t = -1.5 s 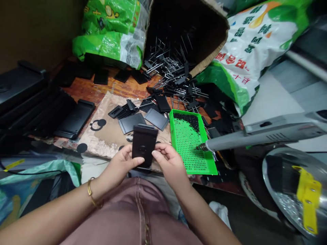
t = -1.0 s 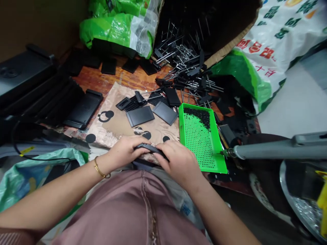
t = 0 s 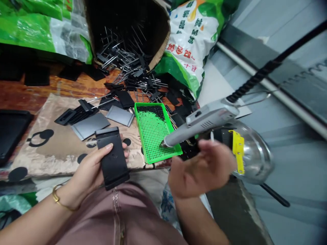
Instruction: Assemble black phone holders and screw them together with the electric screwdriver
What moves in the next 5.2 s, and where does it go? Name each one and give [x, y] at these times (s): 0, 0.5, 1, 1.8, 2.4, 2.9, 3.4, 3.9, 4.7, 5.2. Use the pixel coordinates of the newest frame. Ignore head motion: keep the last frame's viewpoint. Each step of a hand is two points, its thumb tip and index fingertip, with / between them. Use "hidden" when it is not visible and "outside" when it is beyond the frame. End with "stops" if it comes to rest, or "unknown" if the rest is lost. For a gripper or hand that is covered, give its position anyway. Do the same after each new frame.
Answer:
black phone holder: [112, 158] [125, 157] [128, 157] [129, 158] [130, 160] [130, 161] [130, 162] [127, 158] [129, 158] [130, 162]
grey electric screwdriver: [202, 122] [220, 121] [215, 132] [228, 134] [191, 122] [188, 123] [185, 126] [230, 134] [209, 132] [185, 122]
left hand: [117, 146]/[124, 141] [129, 146]/[138, 144] [131, 145]/[138, 145] [135, 148]/[141, 147] [137, 149]/[141, 146] [138, 149]/[143, 149] [138, 151]/[142, 151] [132, 148]/[140, 146] [134, 149]/[140, 145] [136, 151]/[139, 147]
right hand: [167, 151]/[200, 139] [194, 126]/[191, 124] [206, 134]/[191, 125] [224, 135]/[198, 122] [187, 129]/[159, 105] [184, 131]/[158, 114] [177, 135]/[151, 121] [235, 140]/[199, 119] [209, 133]/[191, 123] [199, 124]/[157, 113]

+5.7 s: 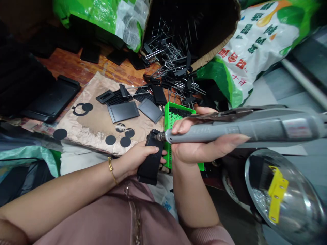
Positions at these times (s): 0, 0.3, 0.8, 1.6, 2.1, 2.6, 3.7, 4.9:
black phone holder: [151, 158] [151, 158] [152, 158] [152, 158] [152, 158] [151, 147] [148, 143] [153, 148]
grey electric screwdriver: [243, 129] [239, 130] [239, 131] [236, 134] [238, 134] [265, 158] stops
left hand: [162, 150]/[163, 147] [162, 150]/[163, 147] [163, 150]/[163, 148] [163, 150]/[162, 147] [163, 150]/[162, 146] [154, 145]/[154, 138] [144, 138]/[141, 133] [149, 150]/[151, 146]
right hand: [248, 133]/[198, 111] [243, 136]/[193, 113] [240, 139]/[195, 113] [247, 138]/[195, 118] [251, 151]/[194, 118] [206, 167]/[253, 160] [158, 158]/[156, 153] [155, 153]/[161, 140]

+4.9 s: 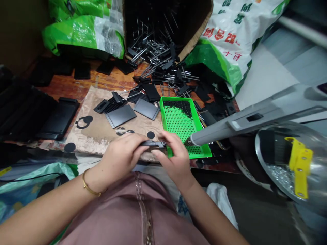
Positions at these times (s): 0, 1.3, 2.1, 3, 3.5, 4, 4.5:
black phone holder: [151, 144] [151, 152] [153, 155] [154, 156] [154, 157] [151, 154] [154, 154]
grey electric screwdriver: [258, 114] [258, 114] [267, 136] [254, 121] [241, 121] [276, 133] [264, 136]
left hand: [147, 146]/[149, 142] [151, 138]/[159, 134] [159, 143]/[164, 141] [161, 146]/[165, 143] [162, 146]/[164, 142] [161, 144]/[165, 139] [161, 143]/[165, 139]
right hand: [154, 148]/[158, 135] [204, 140]/outside [252, 139]/[229, 123] [244, 130]/[199, 109] [225, 127]/[189, 118] [271, 143]/[219, 109] [255, 140]/[226, 122]

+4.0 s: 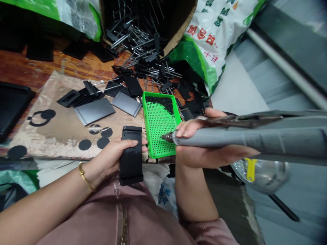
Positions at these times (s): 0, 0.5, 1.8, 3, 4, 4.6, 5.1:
black phone holder: [131, 155] [134, 155] [133, 159] [127, 143] [129, 131] [128, 133] [129, 135]
grey electric screwdriver: [248, 137] [235, 136] [196, 118] [246, 118] stops
left hand: [142, 144]/[147, 138] [142, 142]/[147, 138] [141, 147]/[144, 142] [112, 119]/[127, 118] [93, 121]/[98, 113] [96, 124]/[103, 117] [99, 125]/[106, 119]
right hand: [244, 147]/[199, 109] [227, 139]/[204, 122] [198, 129]/[155, 88] [187, 148]/[206, 129] [162, 127]/[159, 117] [158, 127]/[156, 116] [150, 127]/[149, 115]

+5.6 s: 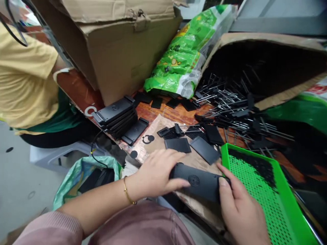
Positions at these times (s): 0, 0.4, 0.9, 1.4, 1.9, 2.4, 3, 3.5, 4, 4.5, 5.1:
black phone holder: [197, 182] [154, 137] [143, 126] [137, 128] stops
black ribbed plastic plate: [156, 103] [156, 103] [156, 103] [156, 103] [169, 111] [190, 123] [197, 168] [197, 168] [197, 168] [200, 167] [190, 181]
black clamp with two metal rods: [180, 130] [180, 130] [180, 130] [180, 130] [180, 130] hidden hidden [199, 159] [199, 193] [222, 206] [199, 191]
left hand: [191, 187]/[188, 158] [154, 148]/[150, 131] [144, 135]/[142, 126] [157, 136]/[158, 126] [167, 102]/[163, 98] [180, 131]/[180, 123] [190, 129]/[188, 127] [200, 146]/[201, 140] [195, 197]/[220, 210] [197, 175]/[198, 161] [189, 167]/[201, 177]
right hand: [219, 179]/[214, 166] [199, 170]/[199, 155] [198, 183]/[192, 168] [203, 182]/[195, 171] [217, 178]/[207, 171] [222, 177]/[210, 170] [226, 175]/[215, 169] [208, 179]/[202, 166] [206, 191]/[197, 178] [231, 207]/[221, 187] [208, 192]/[199, 174]

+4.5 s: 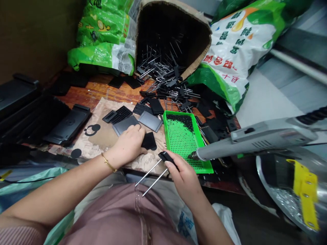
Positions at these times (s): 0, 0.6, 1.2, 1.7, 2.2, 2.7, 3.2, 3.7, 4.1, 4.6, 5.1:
black ribbed plastic plate: [147, 141] [139, 157] [138, 156] [136, 161] [134, 163] [132, 162] [133, 167] [133, 169] [135, 172] [134, 171] [134, 160]
black clamp with two metal rods: [160, 164] [144, 162] [149, 157] [145, 146] [143, 147] [142, 148] [142, 151] [143, 154] [143, 153] [142, 153] [137, 146]
left hand: [146, 148]/[145, 137] [136, 145]/[147, 149] [136, 146]/[148, 149] [135, 147]/[147, 156] [136, 151]/[147, 155] [144, 148]/[148, 160] [145, 157]/[146, 158] [143, 157]/[150, 162] [152, 163]/[151, 161] [151, 166]/[149, 162] [144, 151]/[144, 149]
right hand: [167, 161]/[161, 149] [151, 159]/[144, 148] [155, 153]/[150, 144] [151, 141]/[146, 134] [148, 143]/[143, 137] [149, 144]/[143, 137] [146, 146]/[141, 142] [144, 147]/[140, 144] [146, 148]/[147, 150] [145, 150]/[138, 143] [150, 146]/[147, 140]

